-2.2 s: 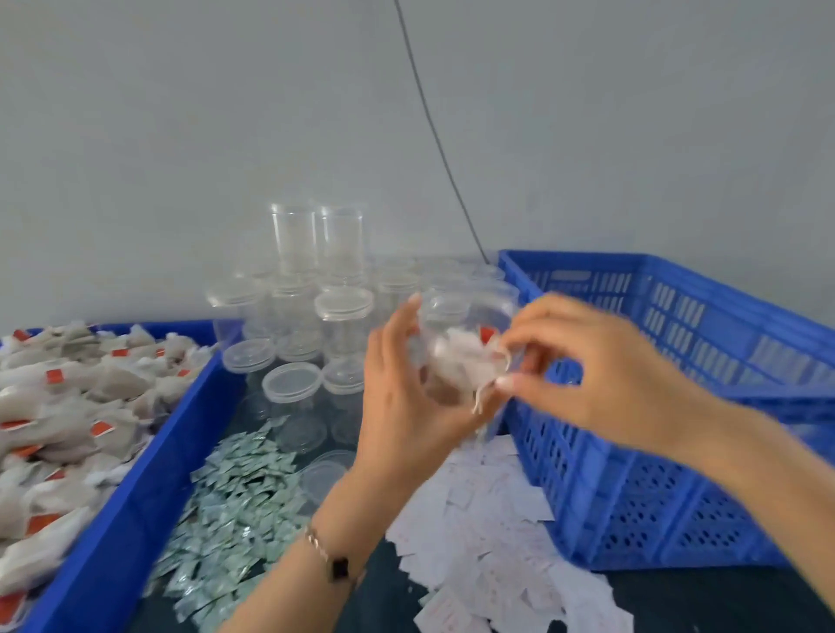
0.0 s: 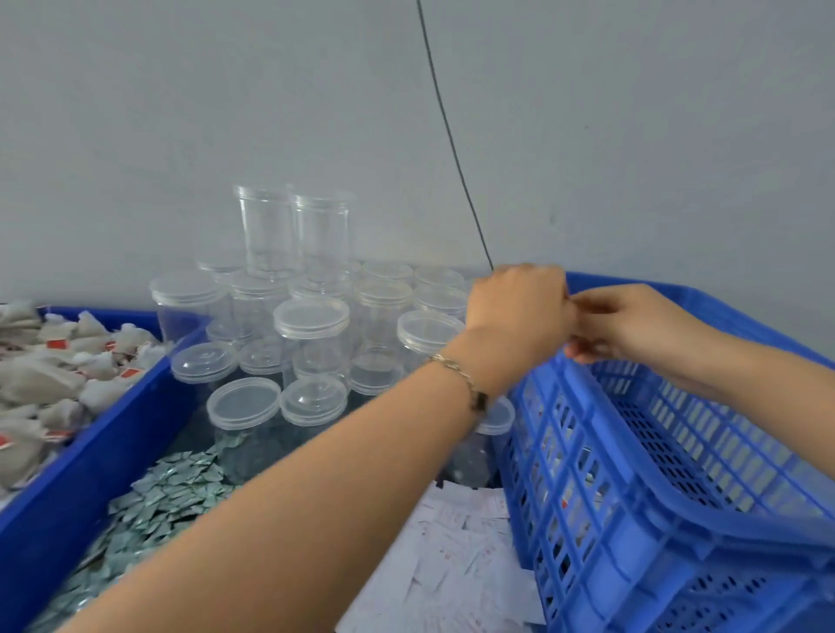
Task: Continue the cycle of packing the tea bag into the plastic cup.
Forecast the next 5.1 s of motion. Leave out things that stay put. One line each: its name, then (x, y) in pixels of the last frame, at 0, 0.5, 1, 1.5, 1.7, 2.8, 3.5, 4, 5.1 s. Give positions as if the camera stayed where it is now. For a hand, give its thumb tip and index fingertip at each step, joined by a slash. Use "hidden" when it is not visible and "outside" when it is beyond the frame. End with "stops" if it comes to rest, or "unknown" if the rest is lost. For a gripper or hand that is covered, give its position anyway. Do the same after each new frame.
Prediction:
clear plastic jar: (322, 241) (322, 241) (292, 219) (227, 488) (218, 606) outside outside (111, 601) outside
clear plastic lid: (322, 200) (322, 200) (286, 179) (215, 439) (199, 558) (197, 628) (179, 557) hidden hidden
left hand: (557, 291)/(555, 285) (282, 242)/(275, 247) (330, 232)/(255, 197) (304, 509)/(230, 418) outside/(218, 540) outside/(214, 592) outside/(206, 617) outside/(82, 559) outside
right hand: (568, 328)/(551, 329) (366, 245)/(358, 232) (344, 218)/(331, 196) (116, 472)/(251, 406) (108, 630)/(255, 518) outside/(176, 595) (214, 613)/(139, 542) (217, 512)/(229, 465) outside

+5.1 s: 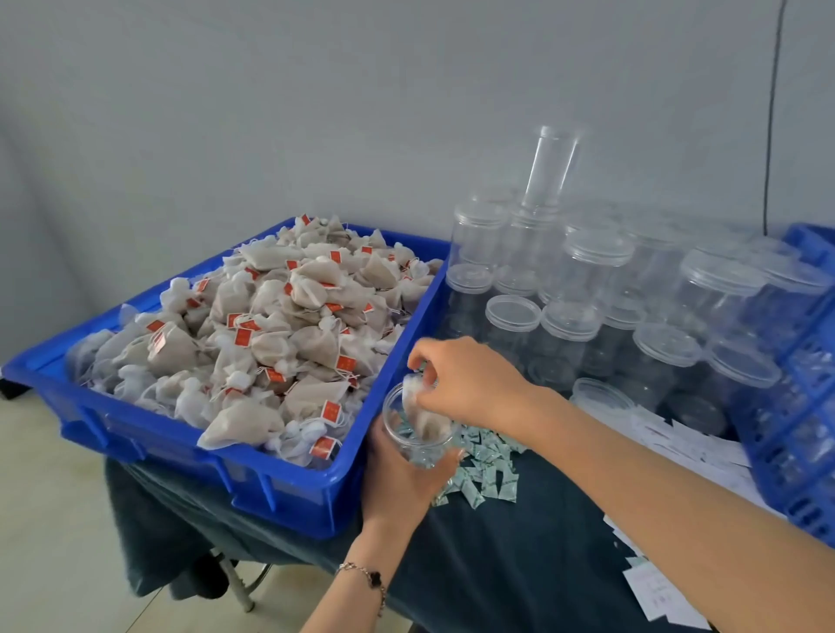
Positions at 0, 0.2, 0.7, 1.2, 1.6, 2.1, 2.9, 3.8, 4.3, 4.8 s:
tea bag with red tag: (425, 407) (423, 448) hidden hidden hidden hidden hidden hidden hidden hidden
tea bag with red tag: hidden hidden (372, 339) (423, 441) hidden hidden hidden hidden hidden hidden
tea bag with red tag: hidden hidden hidden (359, 353) (325, 353) (422, 439) hidden hidden hidden hidden
tea bag with red tag: (311, 398) (311, 398) (311, 398) (311, 398) (311, 398) (311, 398) (424, 395) (427, 432) hidden hidden
tea bag with red tag: (303, 441) (303, 441) (303, 441) (303, 441) (303, 441) (303, 441) (303, 441) (348, 386) (415, 426) (424, 429)
right hand: (411, 371)/(409, 359) (404, 351)/(401, 348) (370, 321)/(368, 321) (366, 335)/(356, 332) (318, 334)/(318, 328) (355, 385)/(338, 389) (419, 373)/(416, 370) (356, 362)/(351, 363) (408, 407)/(404, 408) (411, 369)/(419, 403)

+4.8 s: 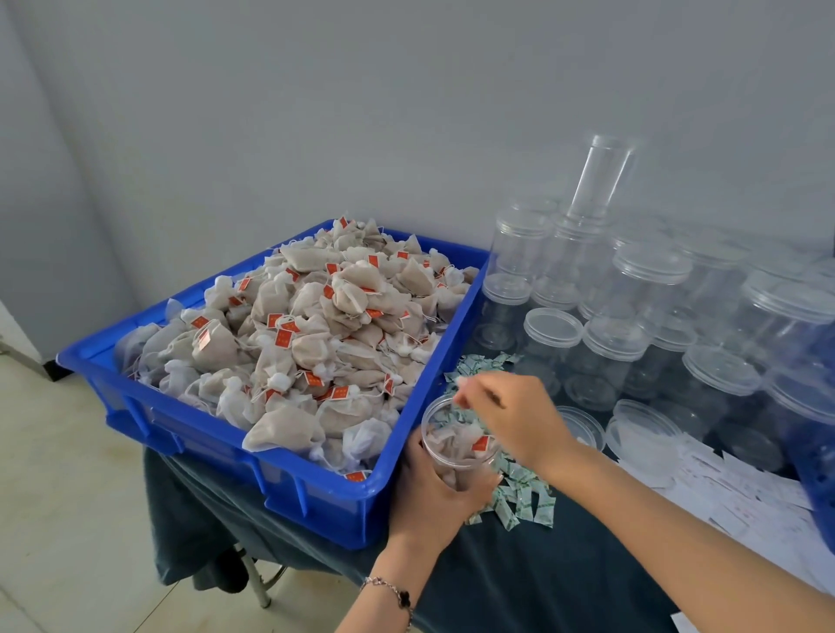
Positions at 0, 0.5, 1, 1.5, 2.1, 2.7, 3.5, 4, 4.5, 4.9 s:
clear plastic jar: (458, 444) (461, 443) (461, 443) (522, 451) (647, 502) (644, 503) (645, 506) outside outside hidden
tea bag with red tag: (461, 444) (463, 444) (462, 444) (521, 450) (652, 504) (650, 503) hidden hidden hidden hidden
white paper label: hidden hidden hidden hidden hidden (712, 490) (663, 508) outside hidden hidden
left hand: (498, 481)/(433, 420) (505, 483)/(433, 420) (504, 484)/(429, 419) (571, 496)/(496, 422) (699, 566)/(620, 481) (696, 567)/(611, 480) (697, 566)/(622, 492) outside outside outside
right hand: (453, 382)/(459, 417) (496, 467)/(490, 441) (506, 387)/(503, 386) (638, 421)/(628, 428) (678, 527)/(685, 479) (728, 488)/(715, 466) (681, 469)/(661, 458) outside outside outside

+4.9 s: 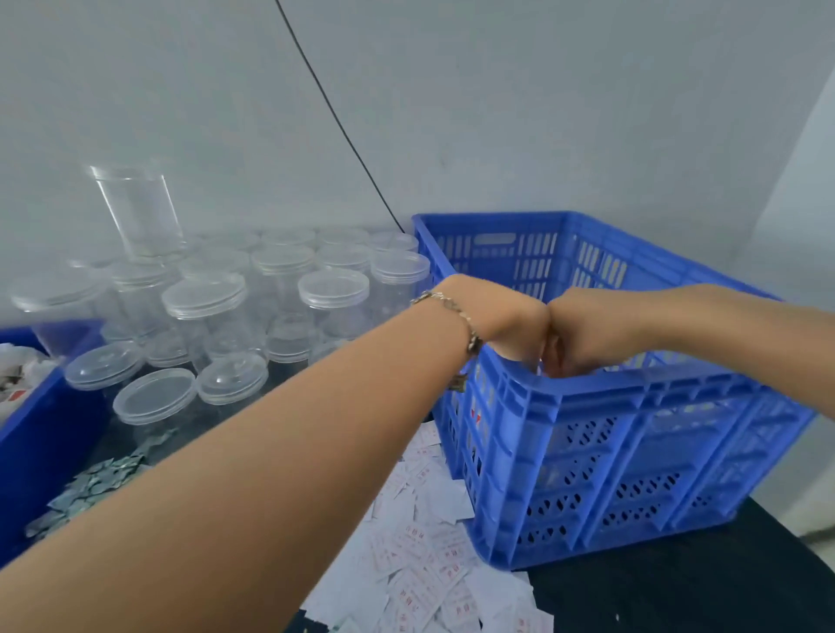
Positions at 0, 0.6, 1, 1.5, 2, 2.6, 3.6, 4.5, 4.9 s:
clear plastic jar: (138, 210) (138, 210) (138, 210) (138, 210) (138, 210) (106, 191) (166, 626) outside (182, 630)
clear plastic lid: (125, 170) (125, 170) (125, 170) (125, 170) (125, 170) (95, 146) (152, 565) (139, 618) (121, 621)
left hand: (528, 365)/(523, 365) (546, 351)/(538, 351) unknown
right hand: (560, 364)/(570, 379) (543, 387)/(554, 405) (562, 410)/(578, 422) (464, 284)/(465, 290) (195, 222)/(197, 209) (135, 193)/(150, 149) (89, 632)/(191, 510) outside/(69, 561) outside/(55, 619)

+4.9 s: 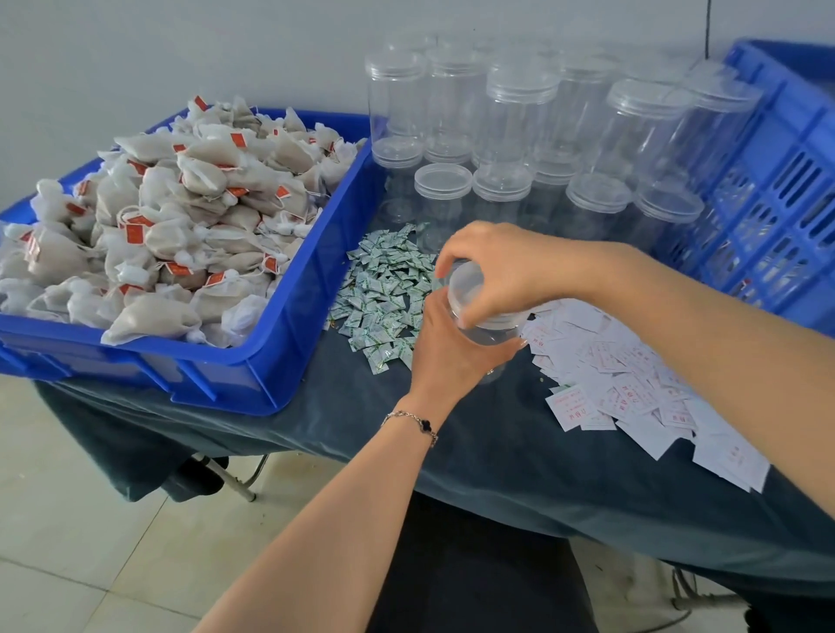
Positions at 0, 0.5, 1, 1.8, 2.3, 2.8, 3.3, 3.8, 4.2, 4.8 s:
clear plastic jar: (487, 329) (486, 320) (488, 319) (350, 314) (354, 314) (357, 313) (348, 304) (351, 312) (342, 316) (347, 300)
clear plastic lid: (485, 292) (521, 174) (544, 267) hidden hidden hidden hidden hidden hidden (503, 342)
tea bag with red tag: hidden hidden hidden hidden hidden (259, 231) (324, 260) (343, 315) stops
left hand: (527, 341)/(460, 286) (529, 344)/(463, 293) (532, 344)/(466, 295) (388, 308)/(333, 278) unknown
right hand: (458, 321)/(433, 282) (481, 208)/(490, 125) (527, 282)/(562, 254) (255, 257)/(259, 256) (280, 248)/(269, 251) (255, 179)/(237, 182) (297, 188)/(282, 198) (272, 241)/(266, 244) (255, 254)/(261, 264) (309, 147)/(292, 140)

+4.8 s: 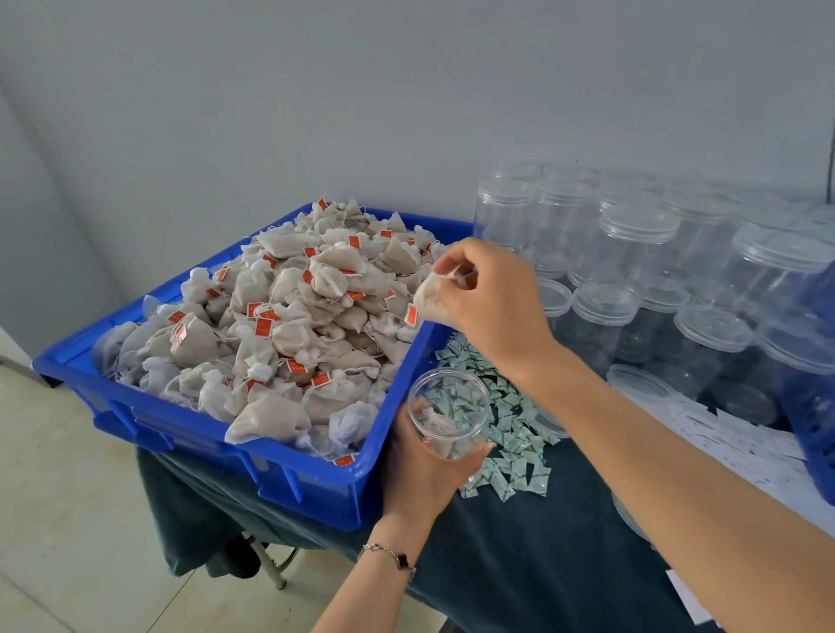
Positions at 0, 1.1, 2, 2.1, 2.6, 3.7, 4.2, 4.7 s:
clear plastic jar: (449, 418) (448, 422) (447, 425) (443, 431) (447, 429) hidden hidden (429, 413)
tea bag with red tag: (436, 298) (442, 432) hidden hidden hidden hidden hidden hidden
tea bag with red tag: hidden (380, 353) (445, 433) (442, 434) hidden hidden hidden hidden
tea bag with red tag: hidden hidden hidden hidden (330, 393) (328, 398) (373, 369) (462, 415)
left hand: (494, 450)/(423, 391) (489, 448)/(431, 390) (485, 442)/(431, 393) (475, 442)/(433, 399) (472, 450)/(416, 397) unknown
right hand: (446, 278)/(432, 272) (383, 294)/(382, 306) (383, 334)/(371, 339) (341, 341)/(328, 338) (323, 332)/(330, 330) (322, 376)/(334, 368) (374, 319)/(361, 314) (437, 403)/(447, 419)

